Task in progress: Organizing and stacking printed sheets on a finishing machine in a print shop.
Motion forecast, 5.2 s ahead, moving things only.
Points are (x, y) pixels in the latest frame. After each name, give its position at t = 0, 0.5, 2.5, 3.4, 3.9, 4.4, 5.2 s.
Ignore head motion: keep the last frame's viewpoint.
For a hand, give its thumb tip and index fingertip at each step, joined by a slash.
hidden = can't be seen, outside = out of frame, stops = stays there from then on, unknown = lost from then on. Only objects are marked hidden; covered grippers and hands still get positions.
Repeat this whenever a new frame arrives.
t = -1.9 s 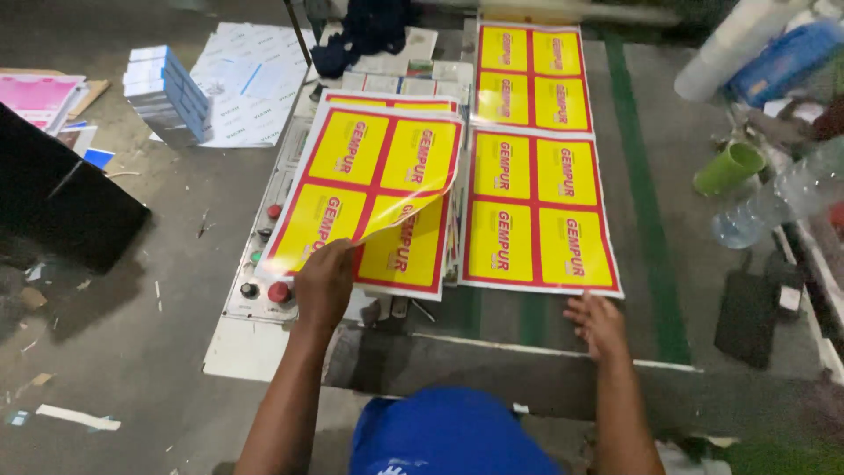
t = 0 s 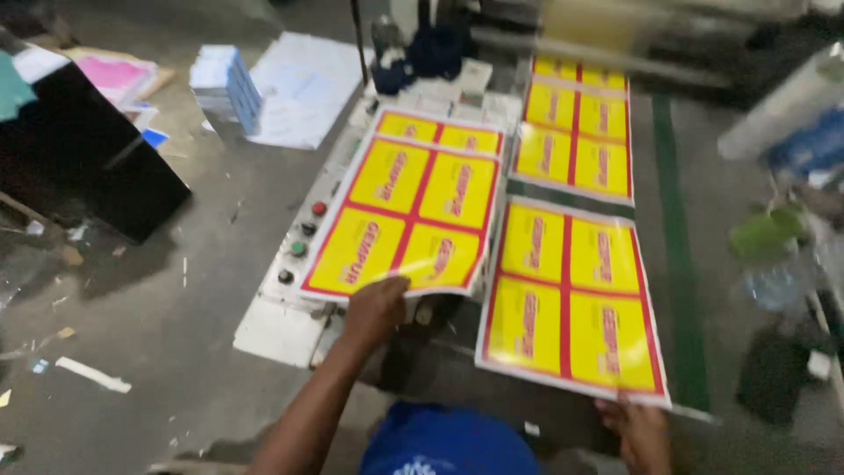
yellow and red GEMPUR sheet: (570, 297) (572, 228) (576, 109) hidden hidden hidden hidden
yellow and red GEMPUR sheet: (406, 218) (412, 222) (571, 257) (520, 217) stops
yellow and red GEMPUR sheet: hidden (454, 122) (454, 122) (381, 238) (410, 286) (578, 260) (583, 149)
yellow and red GEMPUR sheet: hidden hidden hidden hidden (395, 190) (395, 190) (414, 184)
left hand: (400, 302)/(407, 284) (408, 305)/(411, 285) (429, 297)/(424, 263) (423, 246)/(420, 245) (504, 306)/(506, 294) (424, 297)/(426, 268) (422, 271)/(425, 257)
right hand: (623, 390)/(620, 381) (610, 317)/(602, 316) (625, 394)/(632, 385) unknown

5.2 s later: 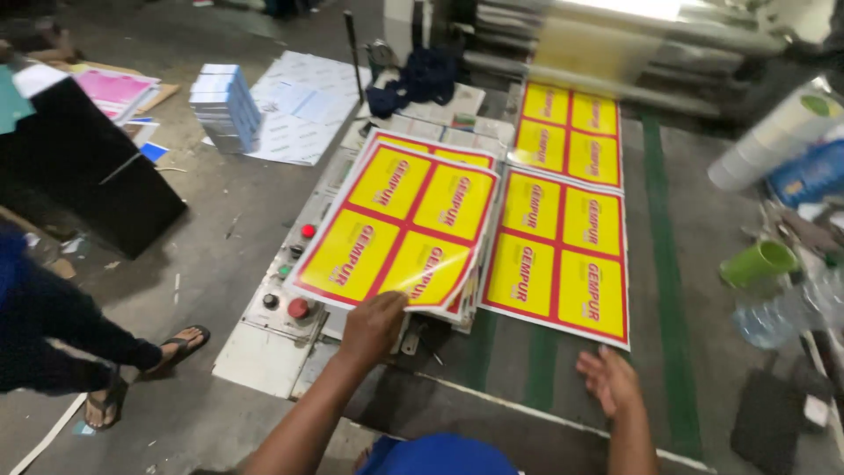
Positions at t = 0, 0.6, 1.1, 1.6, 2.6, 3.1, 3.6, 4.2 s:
yellow and red GEMPUR sheet: (393, 227) (425, 274) (495, 297) (556, 317) (525, 249) stops
yellow and red GEMPUR sheet: hidden (365, 200) (365, 200) (365, 200) (377, 242) (407, 275) (480, 279) (554, 283)
yellow and red GEMPUR sheet: hidden hidden hidden hidden hidden (341, 212) (341, 212) (404, 219)
left hand: (401, 312)/(404, 299) (466, 378)/(464, 351) (504, 32)/outside (441, 326)/(433, 280) (414, 307)/(406, 299) (481, 348)/(481, 336) (426, 333)/(417, 303) (401, 313)/(404, 306)
right hand: (602, 349)/(596, 350) (492, 362)/(485, 355) unknown

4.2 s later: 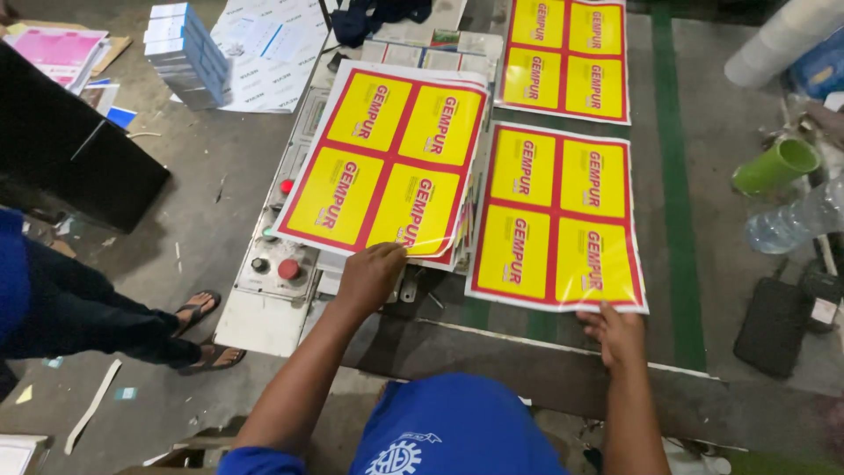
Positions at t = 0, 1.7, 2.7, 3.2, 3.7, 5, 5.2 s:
yellow and red GEMPUR sheet: (557, 215) (533, 60) (533, 60) hidden hidden hidden hidden
yellow and red GEMPUR sheet: (389, 161) (560, 269) (523, 115) stops
yellow and red GEMPUR sheet: hidden (389, 159) (380, 142) (493, 203) (571, 245) (580, 143) (580, 143)
yellow and red GEMPUR sheet: hidden hidden hidden (317, 168) (317, 168) (432, 196) (451, 208)
left hand: (399, 261)/(401, 254) (399, 263)/(401, 251) (375, 175)/(368, 171) unknown
right hand: (604, 302)/(603, 292) (634, 366)/(628, 352) (577, 302)/(572, 293) unknown

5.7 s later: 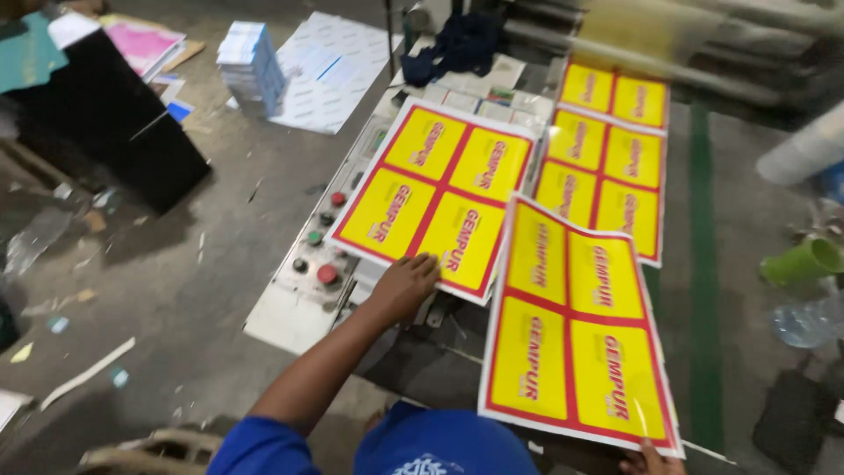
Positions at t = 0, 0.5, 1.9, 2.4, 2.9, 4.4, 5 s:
yellow and red GEMPUR sheet: (576, 321) (573, 325) hidden hidden (595, 164) (595, 164) hidden
yellow and red GEMPUR sheet: (435, 191) (439, 193) (447, 228) (464, 226) hidden (680, 165) (680, 165)
yellow and red GEMPUR sheet: hidden hidden hidden (422, 200) (422, 200) (487, 217) (627, 286)
left hand: (427, 292)/(436, 272) (432, 283)/(423, 280) (495, 301)/(498, 289) (495, 282)/(494, 272) (435, 307)/(439, 292) (493, 331)/(495, 317) (438, 309)/(443, 284)
right hand: (644, 439)/(651, 425) (632, 449)/(637, 438) unknown

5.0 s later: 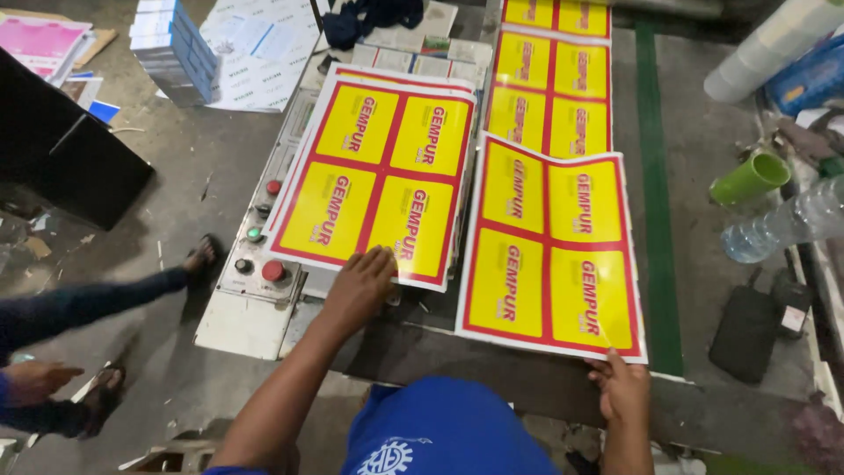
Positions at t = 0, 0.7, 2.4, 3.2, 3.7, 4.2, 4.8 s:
yellow and red GEMPUR sheet: (551, 244) (478, 92) (478, 92) (478, 92) (478, 92) hidden hidden
yellow and red GEMPUR sheet: (380, 178) (369, 173) hidden (513, 198) stops
yellow and red GEMPUR sheet: hidden hidden (386, 186) (405, 200) (484, 223) (562, 280) (546, 235)
yellow and red GEMPUR sheet: hidden hidden hidden hidden (361, 200) (384, 200) (377, 186)
left hand: (392, 288)/(393, 262) (358, 249)/(354, 243) (398, 292)/(397, 274) (430, 292)/(432, 278) (435, 302)/(428, 278) (361, 287)/(365, 273) (350, 274)/(352, 258)
right hand: (609, 348)/(610, 338) (591, 295)/(584, 291) unknown

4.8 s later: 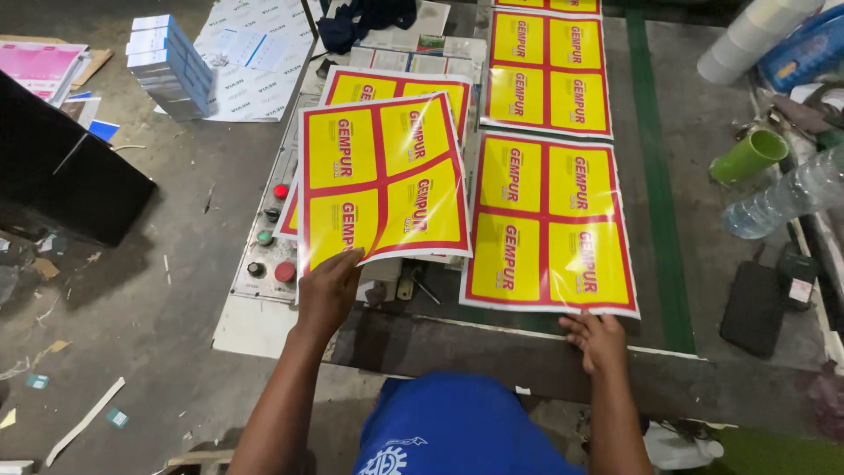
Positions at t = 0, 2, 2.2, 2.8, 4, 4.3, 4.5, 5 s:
yellow and red GEMPUR sheet: (547, 222) outside hidden hidden hidden hidden hidden hidden
yellow and red GEMPUR sheet: (380, 178) (582, 47) (582, 47) (582, 47) (582, 47) (582, 47) hidden hidden
yellow and red GEMPUR sheet: (389, 92) (537, 216) (559, 243) (554, 178) (577, 62) stops
yellow and red GEMPUR sheet: hidden (379, 157) (379, 157) (380, 162) (480, 218) (557, 236) (557, 235) (549, 180)
yellow and red GEMPUR sheet: hidden hidden hidden hidden (369, 154) (386, 161) (385, 160) (385, 169)
right hand: (585, 309)/(580, 305) (583, 318)/(581, 310) (599, 332)/(598, 327) (586, 259)/(583, 254) (554, 305)/(553, 296) (619, 329)/(620, 324) (615, 329)/(613, 324) (593, 256)/(592, 250)

